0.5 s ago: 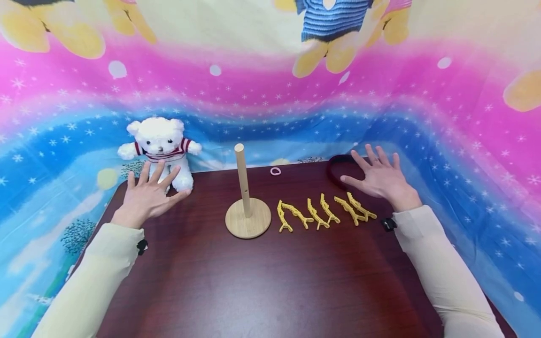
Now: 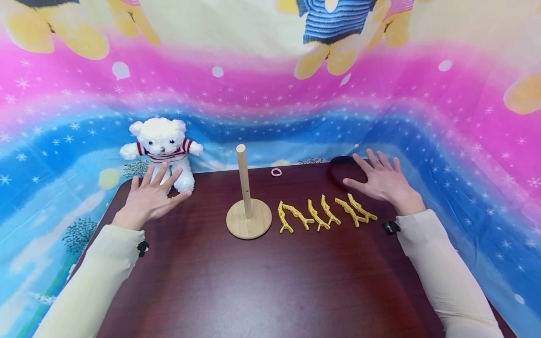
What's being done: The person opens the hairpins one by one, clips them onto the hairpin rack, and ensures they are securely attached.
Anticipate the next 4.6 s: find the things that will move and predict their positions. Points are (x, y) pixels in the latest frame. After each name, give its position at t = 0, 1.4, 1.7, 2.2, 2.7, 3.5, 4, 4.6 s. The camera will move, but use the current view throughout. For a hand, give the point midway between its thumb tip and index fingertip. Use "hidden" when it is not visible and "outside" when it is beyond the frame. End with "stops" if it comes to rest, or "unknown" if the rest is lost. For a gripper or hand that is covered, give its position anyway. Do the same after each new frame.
left hand: (187, 181) (201, 194) (207, 199) (219, 207) (230, 216) (245, 230) (245, 228) (244, 235)
right hand: (354, 168) (355, 185) (357, 190) (360, 198) (362, 205) (365, 210) (366, 211) (369, 214)

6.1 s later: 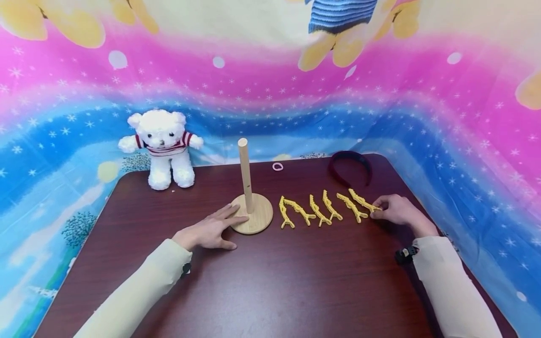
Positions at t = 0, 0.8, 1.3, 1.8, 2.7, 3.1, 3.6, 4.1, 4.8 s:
yellow branch-shaped hairpin: (363, 202) (346, 193) (335, 195) (318, 198) (284, 207) (271, 208) (258, 209) (251, 208) (253, 207)
right hand: (375, 213) (362, 200) (350, 202) (334, 204) (300, 212) (289, 212) (276, 212) (270, 210) (266, 209)

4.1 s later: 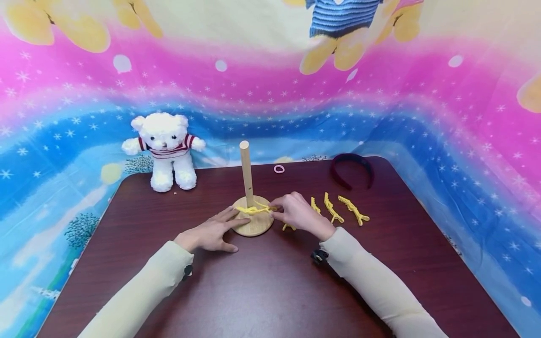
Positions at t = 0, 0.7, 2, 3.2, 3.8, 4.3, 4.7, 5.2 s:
right hand: (271, 212) (267, 211) (269, 212) (306, 205) (327, 203) (344, 206) (357, 209) (363, 214)

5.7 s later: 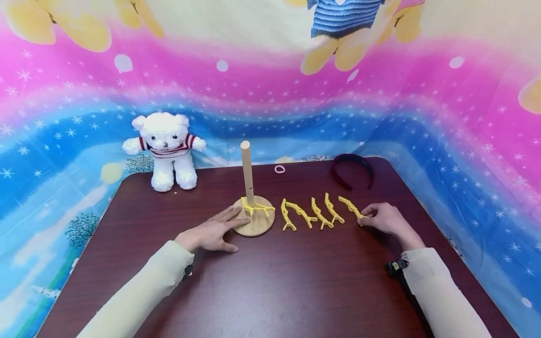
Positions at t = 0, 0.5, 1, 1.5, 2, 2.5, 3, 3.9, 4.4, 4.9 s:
yellow branch-shaped hairpin: (353, 207) (353, 208) (353, 205) (349, 199) (338, 194) (320, 195) (302, 196) (278, 199) (269, 196) (261, 195)
right hand: (363, 219) (365, 223) (367, 216) (364, 208) (352, 205) (336, 205) (319, 206) (294, 207) (286, 207) (276, 204)

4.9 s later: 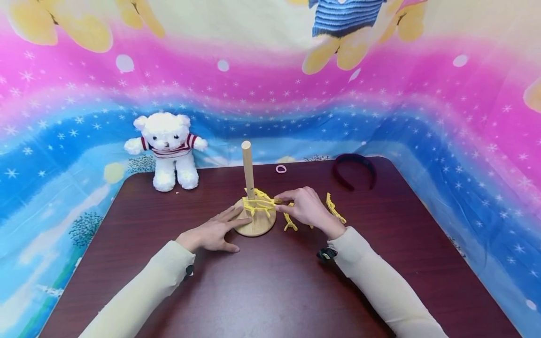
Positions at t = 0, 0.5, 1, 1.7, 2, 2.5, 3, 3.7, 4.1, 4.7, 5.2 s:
right hand: (277, 204) (273, 203) (271, 202) (271, 204) (272, 203) (284, 202) (303, 202) (328, 206) (335, 209) (338, 215) (341, 218)

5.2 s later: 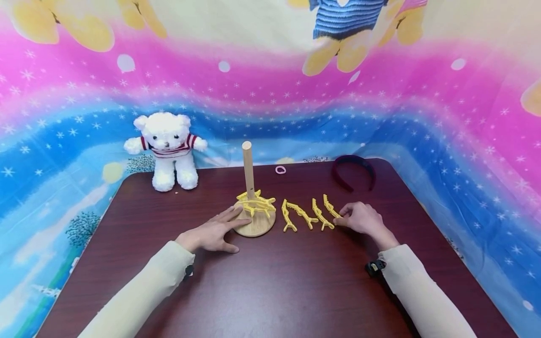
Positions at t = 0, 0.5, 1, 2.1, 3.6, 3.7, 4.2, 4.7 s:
yellow branch-shaped hairpin: (330, 208) (331, 209) (330, 207) (322, 196) (281, 195) (280, 196) (267, 194) (255, 194)
right hand: (340, 219) (343, 224) (345, 221) (337, 201) (302, 200) (301, 200) (286, 198) (274, 195)

